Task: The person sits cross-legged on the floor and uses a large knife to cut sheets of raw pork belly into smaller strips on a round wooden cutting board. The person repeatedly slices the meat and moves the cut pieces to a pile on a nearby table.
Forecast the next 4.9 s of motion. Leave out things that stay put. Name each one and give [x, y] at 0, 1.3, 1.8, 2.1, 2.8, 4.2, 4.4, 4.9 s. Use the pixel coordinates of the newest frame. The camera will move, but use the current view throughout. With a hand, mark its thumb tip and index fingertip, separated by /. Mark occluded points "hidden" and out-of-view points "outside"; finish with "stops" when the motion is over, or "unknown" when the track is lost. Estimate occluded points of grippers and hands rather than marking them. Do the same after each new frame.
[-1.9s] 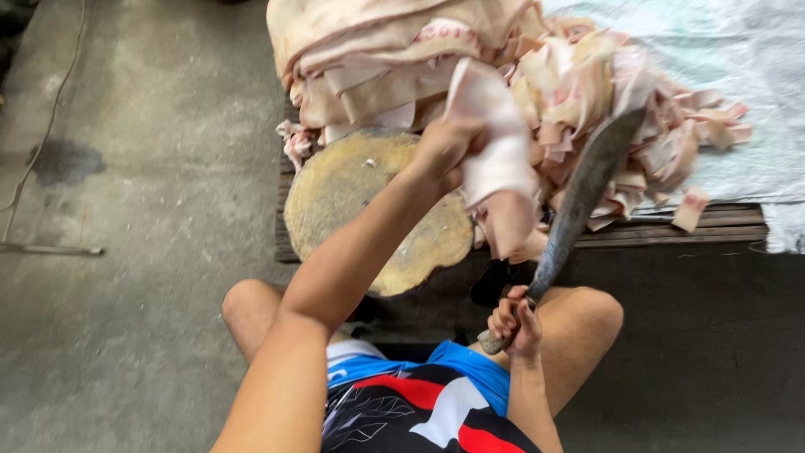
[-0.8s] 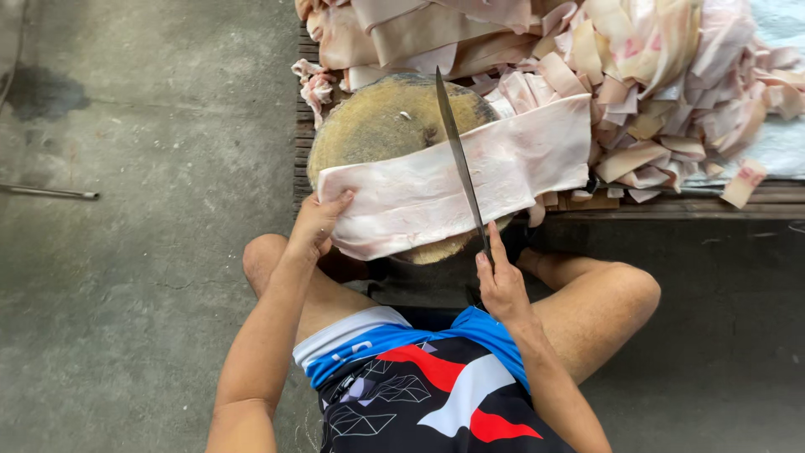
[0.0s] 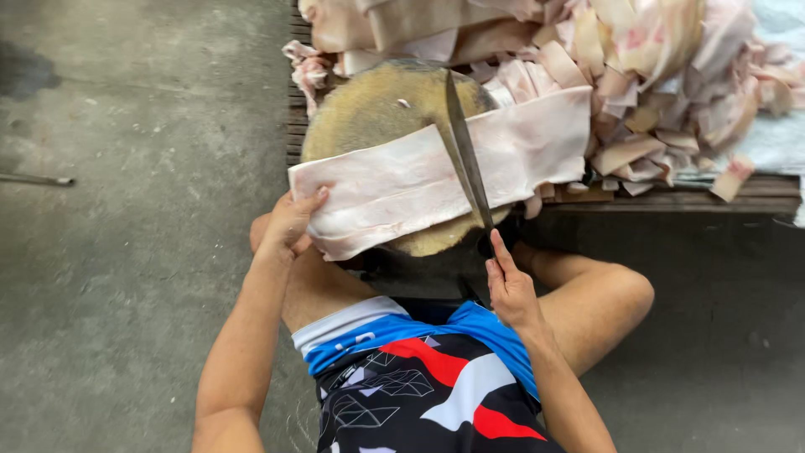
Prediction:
large machete-style knife: [472, 174] [449, 179] [430, 181] [545, 151] [471, 165] [426, 164] [426, 167] [425, 188]
long sheet of pork belly: [434, 176] [383, 201] [384, 204] [387, 200] [384, 205] [401, 198] [400, 193] [399, 201]
squarish piece of pork belly: hidden [527, 155] [527, 155] [527, 155] [543, 154] [544, 148] stops
left hand: [329, 196]/[332, 189] [330, 201]/[333, 194] [346, 204]/[347, 194] [345, 205]/[347, 196] [351, 201]/[351, 192] [369, 189]/[373, 176] [363, 186]/[365, 171] [362, 189]/[365, 174]
right hand: [489, 273]/[494, 241] [479, 265]/[483, 231] [452, 267]/[454, 235] [518, 317]/[532, 278] [481, 264]/[487, 231] [460, 267]/[462, 239] [457, 258]/[455, 222] [450, 268]/[449, 239]

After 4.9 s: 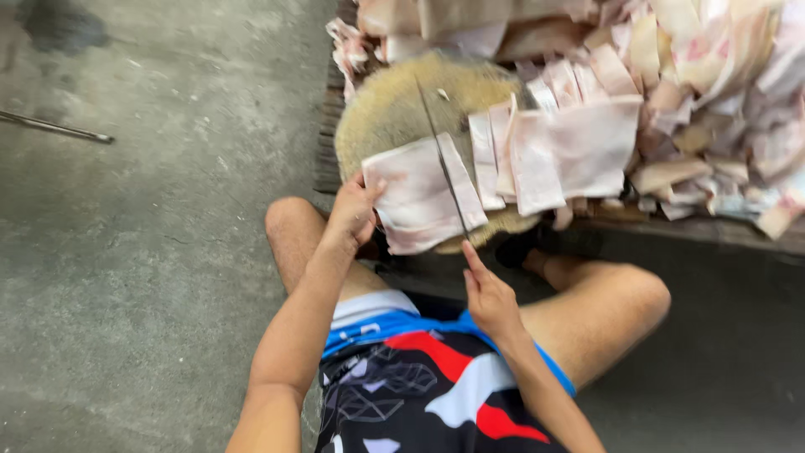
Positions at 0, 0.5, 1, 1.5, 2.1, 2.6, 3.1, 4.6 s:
large machete-style knife: [450, 182] [454, 193] [473, 192] [477, 192] [454, 194] [450, 195] [472, 168] [483, 139]
long sheet of pork belly: [421, 194] [433, 205] [426, 189] [435, 194] [421, 201] [423, 201] [437, 177] [441, 184]
left hand: [385, 179]/[389, 163] [411, 208]/[408, 194] [401, 207]/[380, 190] [410, 185]/[402, 184] [391, 205]/[387, 198] [390, 212]/[386, 205] [418, 165]/[391, 146] [404, 170]/[405, 164]
right hand: [468, 267]/[470, 237] [478, 290]/[483, 255] [481, 264]/[496, 220] [487, 257]/[497, 218] [468, 274]/[474, 238] [468, 281]/[472, 248] [489, 258]/[494, 221] [509, 270]/[522, 227]

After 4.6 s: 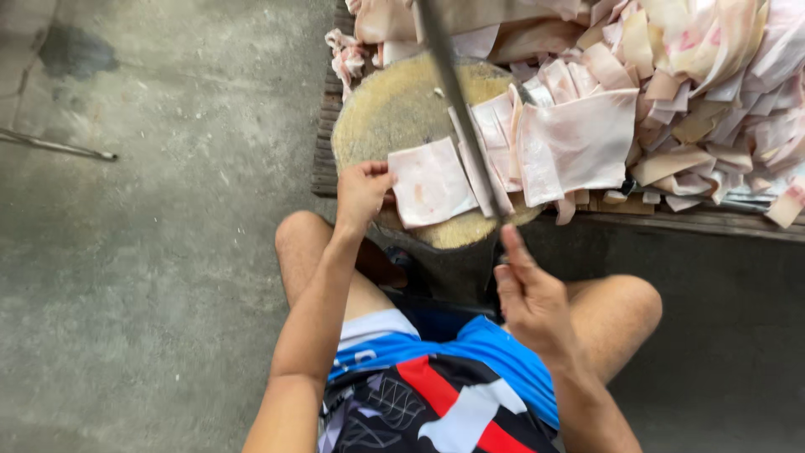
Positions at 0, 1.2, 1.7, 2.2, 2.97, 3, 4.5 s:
large machete-style knife: [468, 132] [455, 133] [438, 167] [411, 173] [601, 139] [602, 139] [530, 138]
long sheet of pork belly: [431, 182] [426, 179] [418, 179] [411, 179] hidden hidden hidden
bunch of cut pork strips: hidden hidden [471, 149] [471, 149] [502, 158] [503, 159] [502, 146]
left hand: [394, 169]/[395, 163] [396, 172]/[395, 169] [395, 176]/[394, 171] [356, 173]/[359, 172] [469, 169]/[467, 130] [469, 172]/[471, 133] [473, 158]/[475, 153]
right hand: [500, 266]/[512, 221] [487, 274]/[494, 227] [466, 258]/[471, 220] [449, 267]/[444, 233] [578, 249]/[607, 209] [579, 250]/[608, 210] [501, 227]/[538, 185]

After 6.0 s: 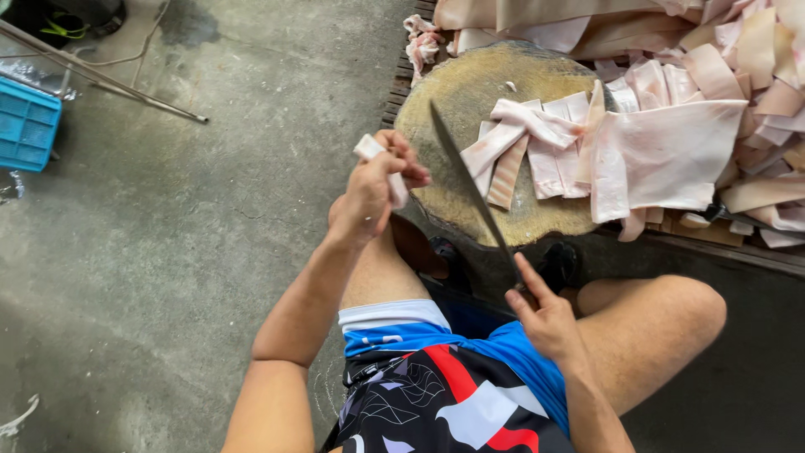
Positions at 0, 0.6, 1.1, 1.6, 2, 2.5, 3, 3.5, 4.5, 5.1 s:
large machete-style knife: [479, 201] [527, 186] [514, 178] [486, 173] [486, 154] [483, 152] [478, 150] [513, 150] [675, 182] outside
narrow striped pork strip: [508, 170] [483, 172] [468, 193] [466, 184] [460, 185] [466, 183] [461, 185] [473, 181] [538, 162] hidden
left hand: [402, 163]/[401, 146] [445, 179]/[456, 147] [452, 196]/[442, 191] [431, 184]/[435, 187] [429, 185]/[429, 184] [431, 188]/[434, 183] [430, 186]/[431, 184] [445, 179]/[442, 175] [537, 143]/[538, 157] [668, 49]/[650, 41]
right hand: [508, 296]/[519, 256] [542, 262]/[534, 248] [527, 276]/[544, 236] [496, 272]/[506, 238] [496, 277]/[508, 245] [489, 283]/[502, 247] [487, 293]/[502, 254] [517, 276]/[534, 235] [644, 275]/[677, 238] [779, 232]/outside

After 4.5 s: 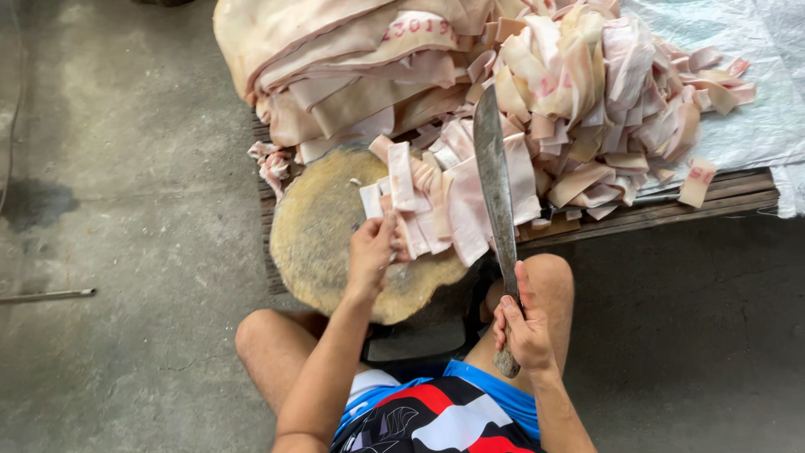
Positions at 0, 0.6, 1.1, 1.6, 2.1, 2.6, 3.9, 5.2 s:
large machete-style knife: [501, 220] [608, 147] [501, 171] [514, 186] [601, 151] [538, 177] [466, 219] [407, 205]
squarish piece of pork belly: [488, 198] [488, 198] [488, 198] [488, 198] [488, 198] [488, 198] [382, 231] [354, 267]
bunch of cut pork strips: [413, 199] [413, 199] [397, 204] [392, 196] [525, 53] [498, 88] hidden hidden
left hand: [392, 218]/[399, 227] [445, 135]/[436, 126] [439, 201]/[385, 167] [393, 202]/[381, 174] [534, 73]/[503, 21] [441, 165]/[453, 142] [333, 228]/[322, 206] [303, 283]/[305, 269]
right hand: [506, 301]/[518, 263] [576, 241]/[610, 205] [500, 275]/[518, 236] [512, 279]/[530, 241] [570, 259]/[601, 223] [529, 274]/[552, 235] [486, 307]/[493, 265] [446, 340]/[450, 299]

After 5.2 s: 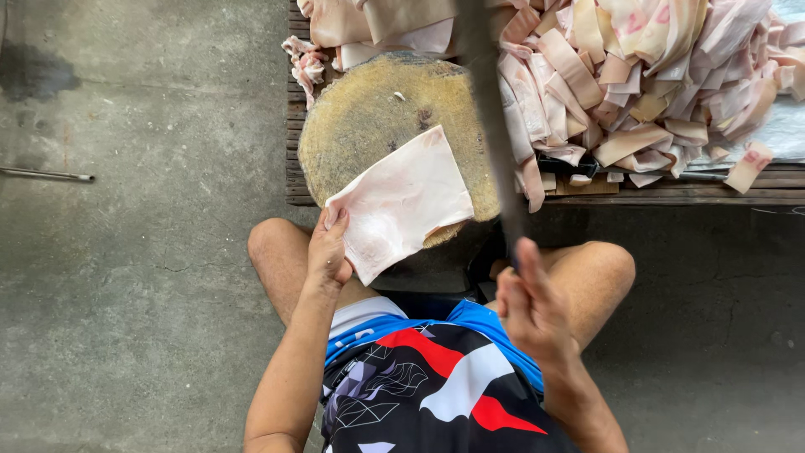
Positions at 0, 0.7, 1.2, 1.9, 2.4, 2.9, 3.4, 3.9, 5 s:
large machete-style knife: [496, 138] [452, 169] [518, 145] [430, 157] [665, 143] [462, 144] [497, 145] [436, 151] [607, 149]
left hand: [346, 209]/[348, 195] [346, 192]/[348, 175] [341, 209]/[344, 194] [358, 202]/[360, 187] [352, 196]/[356, 181] [365, 188]/[369, 172] [363, 184]/[367, 173] [359, 184]/[362, 172] [376, 179]/[377, 176]
right hand: [504, 283]/[523, 242] [482, 257]/[484, 222] [513, 286]/[538, 256] [462, 266]/[464, 235] [487, 267]/[495, 233] [484, 256]/[491, 218] [508, 284]/[514, 248] [475, 256]/[476, 220] [527, 332]/[535, 306]

